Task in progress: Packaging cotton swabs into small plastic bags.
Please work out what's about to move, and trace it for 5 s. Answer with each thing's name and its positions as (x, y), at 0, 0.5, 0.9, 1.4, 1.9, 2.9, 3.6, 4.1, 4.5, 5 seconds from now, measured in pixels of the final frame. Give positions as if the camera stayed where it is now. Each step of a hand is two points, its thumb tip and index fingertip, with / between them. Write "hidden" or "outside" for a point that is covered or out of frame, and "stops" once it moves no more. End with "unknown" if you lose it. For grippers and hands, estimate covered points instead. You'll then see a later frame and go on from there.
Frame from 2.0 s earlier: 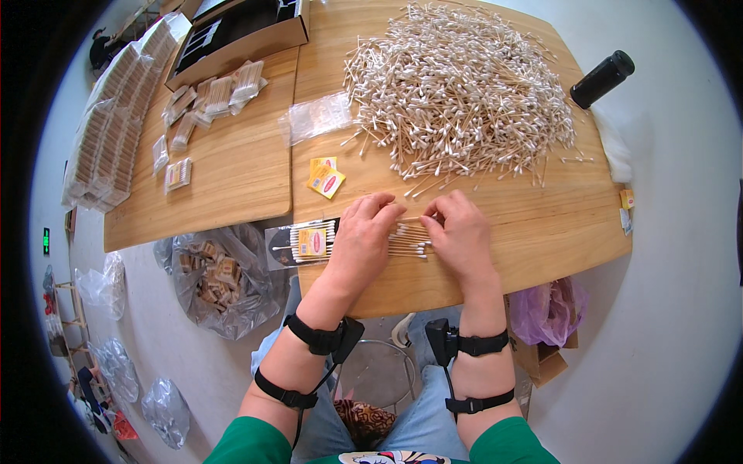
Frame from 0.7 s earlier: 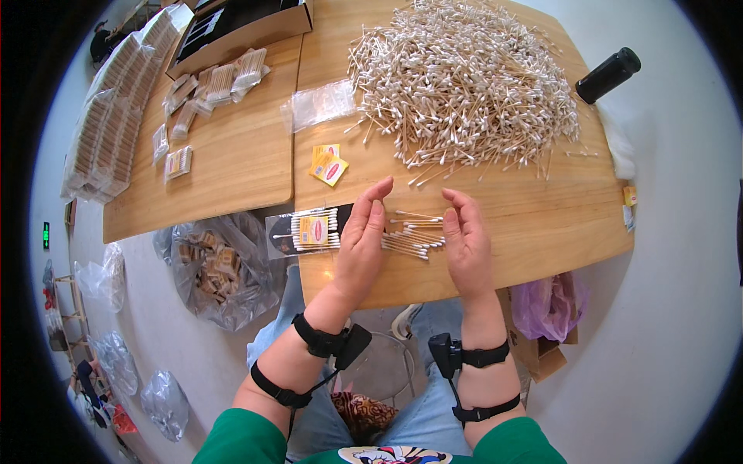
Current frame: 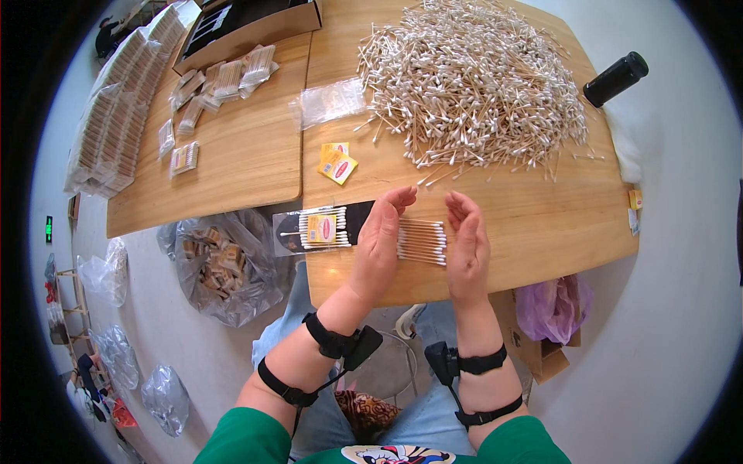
clear plastic bag of swabs with yellow label: (313, 230) (313, 230) (313, 230) (322, 228) (326, 229) stops
bunch of wooden cotton swabs: (420, 241) (406, 232) (394, 233) (410, 231) stops
left hand: (389, 205)/(409, 187) (369, 205)/(391, 183) (276, 194)/(283, 177) (275, 217)/(275, 212) (286, 231)/(287, 213) (293, 240)/(293, 214) (298, 244)/(298, 216) (299, 236)/(300, 216) (303, 234)/(302, 216) (305, 234)/(303, 217)
right hand: (472, 216)/(448, 194) (453, 206)/(427, 184) (385, 228)/(403, 192) (340, 259)/(364, 202) unknown

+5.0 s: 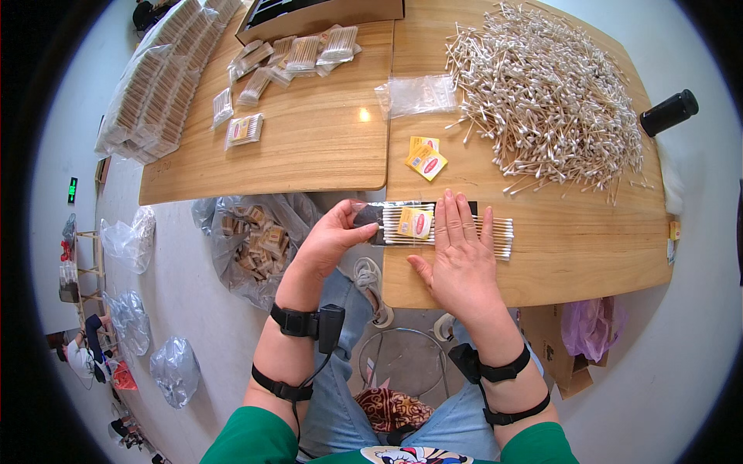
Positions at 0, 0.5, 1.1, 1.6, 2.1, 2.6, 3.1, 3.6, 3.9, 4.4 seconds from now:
clear plastic bag of swabs with yellow label: (402, 223) (403, 223) (407, 222) (403, 221) (415, 223) (418, 221) (404, 222) (403, 223) (405, 221) (400, 222)
bunch of wooden cotton swabs: (495, 237) (495, 237) (495, 237) (488, 238) (478, 236) (453, 226) (447, 224) (441, 223) (429, 222) (438, 222)
left hand: (376, 226)/(373, 208) (379, 220)/(376, 206) (391, 219)/(379, 200) (377, 206)/(359, 193) (419, 241)/(405, 197) (420, 242)/(406, 196) (390, 220)/(382, 184) (396, 224)/(386, 185) (395, 223)/(387, 184) (360, 210)/(370, 178)

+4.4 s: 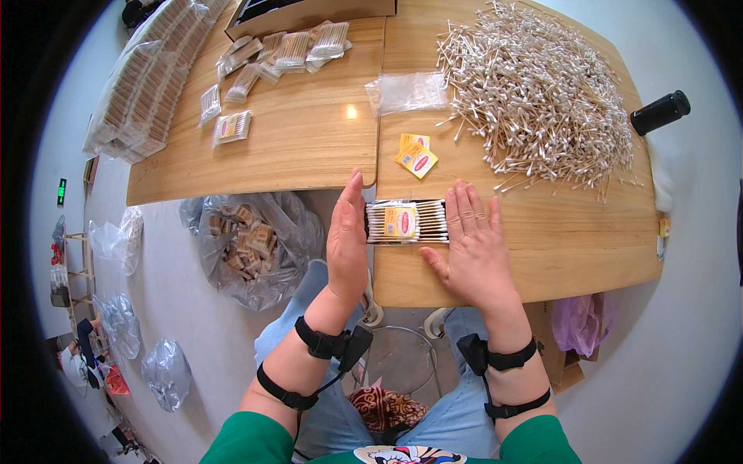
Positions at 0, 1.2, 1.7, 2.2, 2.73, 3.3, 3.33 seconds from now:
bunch of wooden cotton swabs: (428, 220) (398, 222) hidden hidden hidden hidden hidden
bunch of wooden cotton swabs: hidden hidden (506, 173) (479, 203) (479, 216) (496, 223) (497, 223)
left hand: (350, 209)/(360, 176) (328, 199)/(359, 174) (380, 194)/(400, 172) (465, 215)/(465, 186) (466, 223)/(470, 195) (471, 225)/(482, 214) (471, 227)/(482, 216)
right hand: (423, 250)/(453, 192) (390, 256)/(426, 196) (473, 220)/(496, 180) (484, 227)/(492, 195) (492, 224)/(500, 221) (520, 222)/(526, 219) (520, 223)/(527, 219)

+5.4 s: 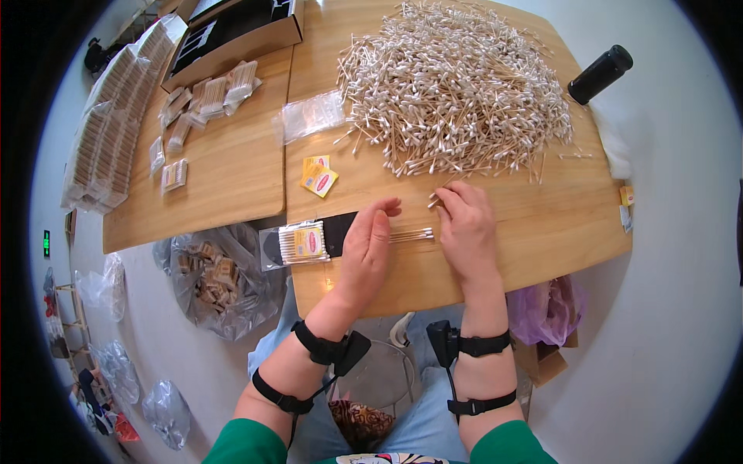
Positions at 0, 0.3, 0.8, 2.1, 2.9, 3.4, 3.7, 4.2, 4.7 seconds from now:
left hand: (387, 218)/(399, 205) (362, 205)/(380, 192) (363, 206)/(384, 189) (361, 207)/(385, 186) (362, 206)/(385, 187) (362, 207)/(385, 187) (362, 209)/(384, 188) (385, 214)/(401, 202) (404, 224)/(410, 210)
right hand: (450, 210)/(442, 190) (429, 215)/(424, 201) (441, 210)/(437, 198) (446, 245)/(433, 242) (478, 218)/(466, 200) (446, 206)/(439, 195) (425, 221)/(423, 207) (449, 207)/(451, 199) (432, 203)/(433, 188)

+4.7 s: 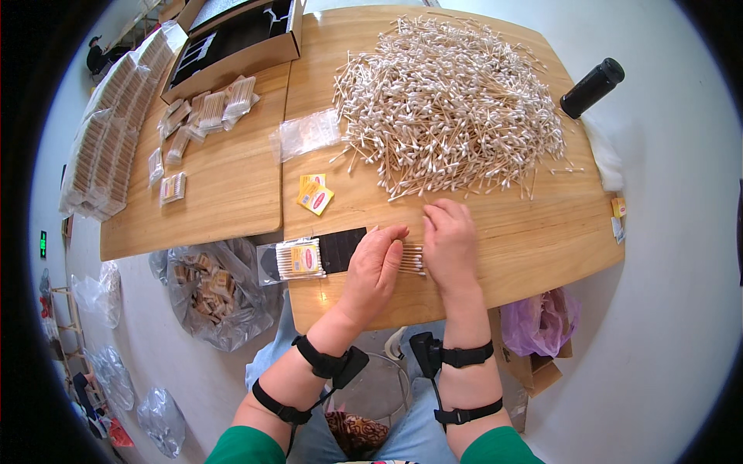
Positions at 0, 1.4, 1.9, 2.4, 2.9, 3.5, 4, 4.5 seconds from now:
bunch of wooden cotton swabs: (411, 258) (413, 256) (410, 256) (410, 256) (402, 254) (396, 255) (393, 254) (350, 252)
left hand: (397, 244)/(403, 230) (400, 247)/(403, 233) (400, 248)/(401, 227) (390, 239)/(394, 226) (367, 225)/(387, 206) (332, 230)/(346, 208) (276, 239)/(276, 243) (290, 243)/(293, 245)
right hand: (425, 222)/(426, 208) (436, 221)/(440, 210) (426, 240)/(423, 225) (444, 226)/(445, 218) (435, 234)/(433, 212) (408, 251)/(424, 214) (396, 272)/(409, 224) (362, 269)/(363, 224)

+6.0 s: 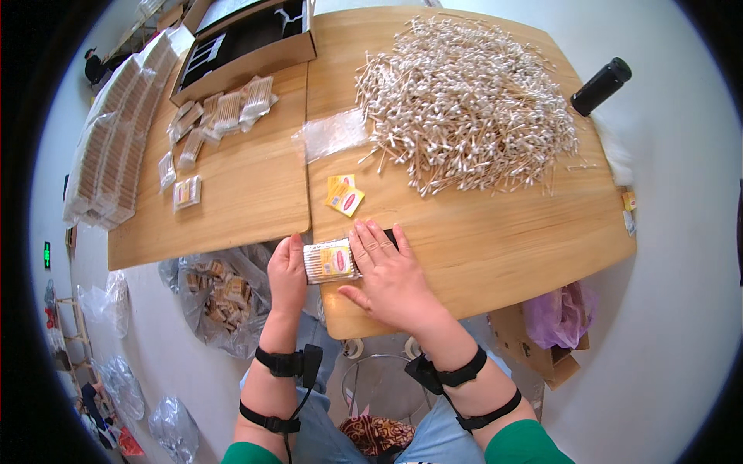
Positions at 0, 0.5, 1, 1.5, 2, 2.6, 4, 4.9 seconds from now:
clear plastic bag of swabs with yellow label: (325, 262) (360, 266) stops
loose bunch of wooden cotton swabs: hidden (476, 185) (428, 218) (437, 220) (418, 215) (410, 215) (424, 220) (420, 218)
left hand: (292, 235)/(303, 251) (328, 231)/(328, 220) (404, 236)/(407, 214) (411, 235)/(412, 229) (383, 211)/(382, 205) (398, 268)/(404, 259) (399, 231)/(401, 221) (397, 234)/(392, 229)
right hand: (346, 282)/(363, 229) (444, 218)/(463, 183) (441, 237)/(439, 210) (473, 231)/(480, 225) (450, 242)/(451, 233) (455, 246)/(459, 244) (461, 236)/(468, 231) (447, 233)/(453, 229)

